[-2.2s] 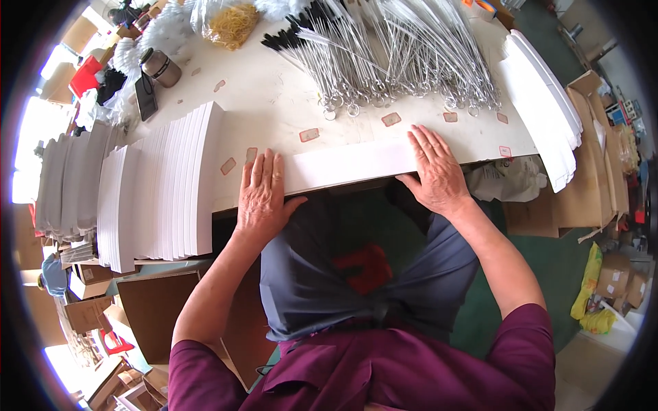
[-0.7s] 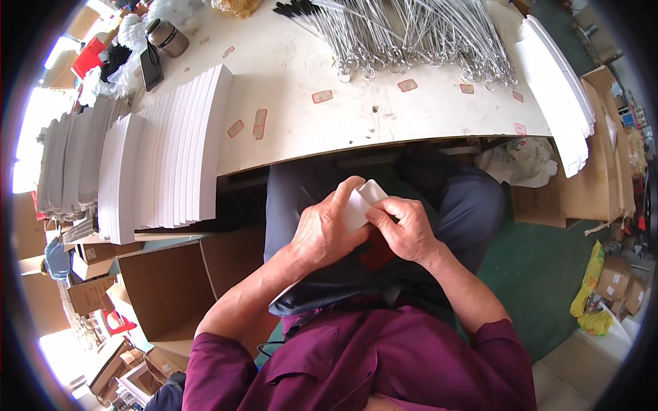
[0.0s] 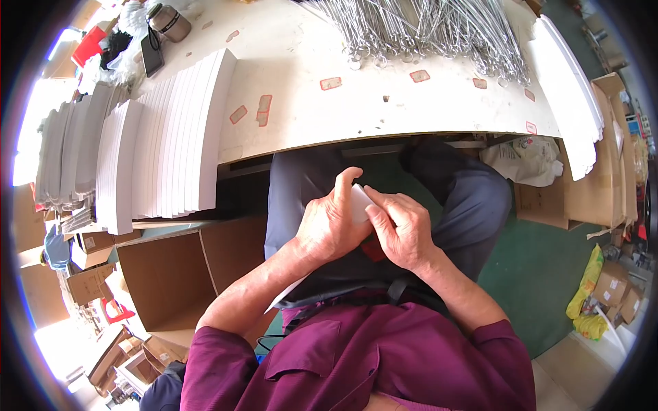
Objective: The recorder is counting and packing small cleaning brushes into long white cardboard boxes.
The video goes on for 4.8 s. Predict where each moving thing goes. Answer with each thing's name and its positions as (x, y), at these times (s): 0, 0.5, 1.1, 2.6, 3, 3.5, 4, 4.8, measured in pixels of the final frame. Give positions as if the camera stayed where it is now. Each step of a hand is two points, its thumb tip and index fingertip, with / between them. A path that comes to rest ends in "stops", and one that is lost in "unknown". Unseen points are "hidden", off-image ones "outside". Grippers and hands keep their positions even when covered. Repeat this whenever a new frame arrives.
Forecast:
long white cardboard box: (329, 238) (330, 243) (334, 243) (283, 104) (288, 88) (303, 70) (284, 86) (272, 100)
left hand: (370, 215)/(356, 177) (372, 215)/(356, 196) (371, 219)/(359, 193) (299, 124)/(318, 94) (288, 108)/(322, 89) (297, 93)/(325, 67) (306, 71)/(291, 55) (402, 47)/(398, 37)
right hand: (370, 205)/(370, 189) (370, 192)/(374, 197) (373, 196)/(377, 204) (404, 140)/(404, 128) (429, 103)/(426, 101) (428, 102)/(426, 100) (425, 104)/(426, 101) (436, 46)/(438, 48)

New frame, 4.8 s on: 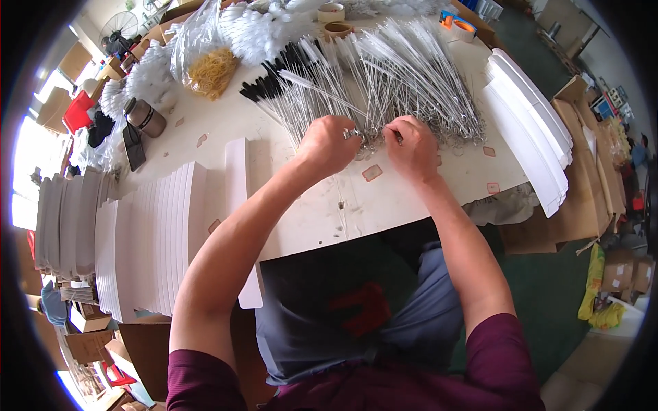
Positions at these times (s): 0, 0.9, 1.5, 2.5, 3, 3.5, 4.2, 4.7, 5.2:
bunch of white-bristled cleaning brushes: (334, 106) (366, 82) (385, 71) (382, 151) (374, 230) (398, 275) (427, 238) (429, 192) (426, 192)
left hand: (355, 140)/(351, 127) (372, 91)/(366, 98) (366, 80)/(362, 88) (301, 180)/(305, 204) (281, 247)/(284, 262) (316, 252)/(312, 266) (340, 186)/(338, 195) (349, 151)/(343, 145) (340, 156)/(334, 157)
right hand: (389, 129)/(391, 130) (390, 127)/(396, 133) (401, 91)/(403, 81) (426, 148)/(350, 161) (413, 207)/(379, 220) (384, 293)/(386, 264) (417, 226)/(406, 238) (420, 161)/(410, 168) (417, 165)/(406, 175)

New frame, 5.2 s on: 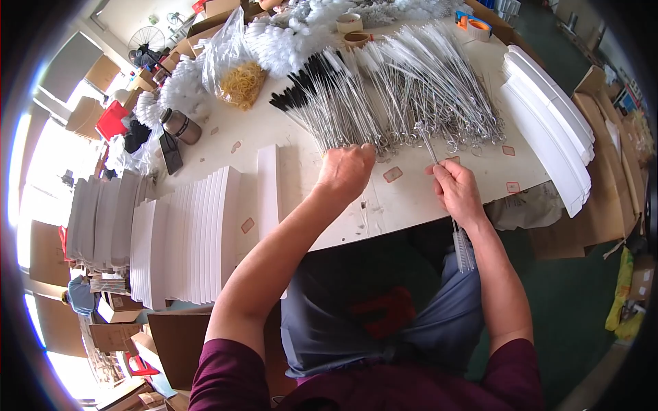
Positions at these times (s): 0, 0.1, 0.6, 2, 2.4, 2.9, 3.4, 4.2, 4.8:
bunch of white-bristled cleaning brushes: (446, 193) (447, 194) (446, 193) (406, 178) (387, 237) (428, 225) (410, 256) (410, 255) (415, 246)
bunch of black-bristled cleaning brushes: hidden hidden (330, 117) (303, 178) (357, 233) (314, 206) (394, 266) (408, 250) (412, 239)
left hand: (364, 161)/(359, 162) (364, 162)/(359, 164) (355, 139)/(354, 139) (191, 102)/(216, 106) (300, 152)/(308, 162) (225, 151)/(243, 163) (369, 341)/(362, 335) (405, 349)/(406, 342) (308, 256)/(286, 238)
right hand: (436, 167)/(427, 176) (436, 167)/(427, 177) (436, 167)/(427, 176) (390, 141)/(380, 159) (370, 209)/(363, 230) (419, 193)/(410, 208) (411, 206)/(394, 213) (411, 213)/(393, 213) (406, 223)/(392, 228)

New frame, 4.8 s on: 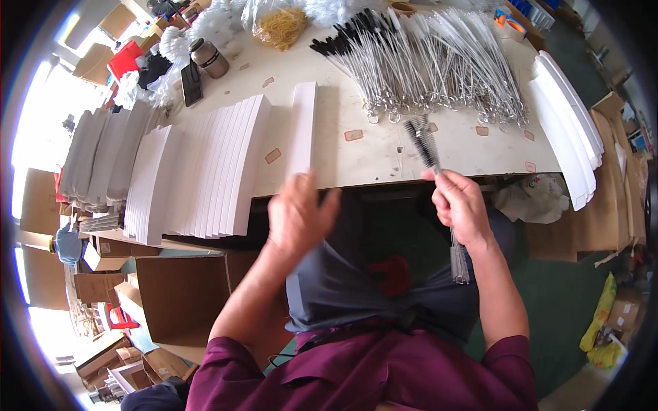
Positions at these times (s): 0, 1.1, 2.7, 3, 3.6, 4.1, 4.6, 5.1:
long white cardboard box: (300, 154) (281, 124) (296, 206) (317, 220) (317, 279) (330, 279) (328, 276) (322, 277)
bunch of white-bristled cleaning brushes: (444, 197) (417, 238) (421, 238) (436, 247) (427, 249) (411, 241) (392, 245) (381, 244)
bunch of black-bristled cleaning brushes: (442, 190) (403, 229) (402, 234) (416, 246) hidden hidden (394, 248) (392, 242)
left hand: (334, 195)/(314, 173) (281, 137)/(302, 132) (349, 214)/(363, 209) (377, 297)/(382, 263) (364, 284)/(368, 253) (376, 278)/(371, 251) (366, 274)/(363, 245) (361, 272)/(356, 244)
right hand: (439, 174)/(423, 178) (410, 231)/(400, 246) (375, 249)/(378, 225) (395, 267)/(402, 242) (374, 279)/(385, 254) (387, 227)/(395, 229) (411, 210)/(420, 222) (410, 219)/(410, 227)

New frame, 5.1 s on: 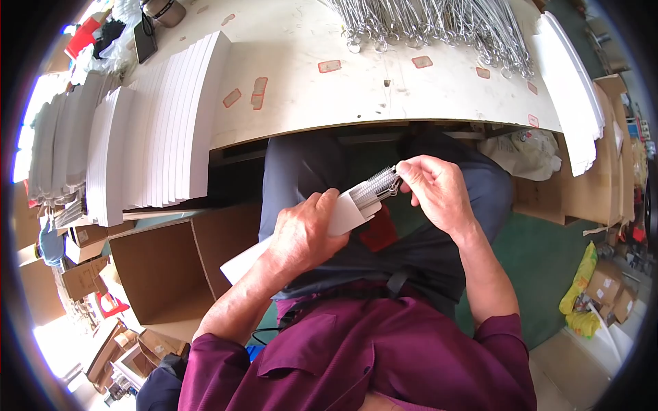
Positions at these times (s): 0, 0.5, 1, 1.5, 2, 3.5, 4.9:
long white cardboard box: (298, 236) (296, 237) (299, 237) (301, 238) (300, 237) (303, 235) (312, 237)
bunch of white-bristled cleaning brushes: (365, 194) (359, 189) (358, 188) (358, 189) (357, 187) (353, 187) hidden
right hand: (400, 165)/(399, 174) (381, 191)/(379, 179) (385, 184)/(384, 186) (372, 191)/(378, 178) (367, 197)/(373, 189) (349, 208)/(363, 167) (345, 212)/(346, 204)

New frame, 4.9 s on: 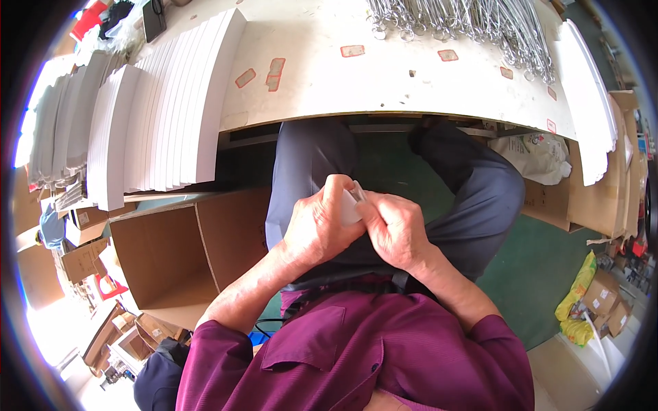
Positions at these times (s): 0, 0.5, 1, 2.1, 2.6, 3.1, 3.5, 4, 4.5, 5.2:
long white cardboard box: (324, 228) (325, 227) (326, 224) (327, 227) (324, 226) (185, 165) (116, 143) hidden hidden hidden
left hand: (360, 215)/(347, 185) (357, 209)/(342, 164) (357, 218)/(344, 184) (358, 220)/(344, 183) (360, 217)/(340, 181) (192, 179)/(180, 168) (126, 129)/(117, 129) (291, 90)/(280, 66) (309, 80)/(300, 61) (306, 81)/(299, 61)
right hand: (360, 203)/(361, 195) (346, 202)/(344, 182) (369, 183)/(367, 183) (369, 195)/(368, 185) (355, 204)/(355, 173) (394, 98)/(392, 88) (389, 90)/(388, 85) (408, 83)/(409, 81) (574, 149)/(589, 138) (580, 144)/(598, 138)

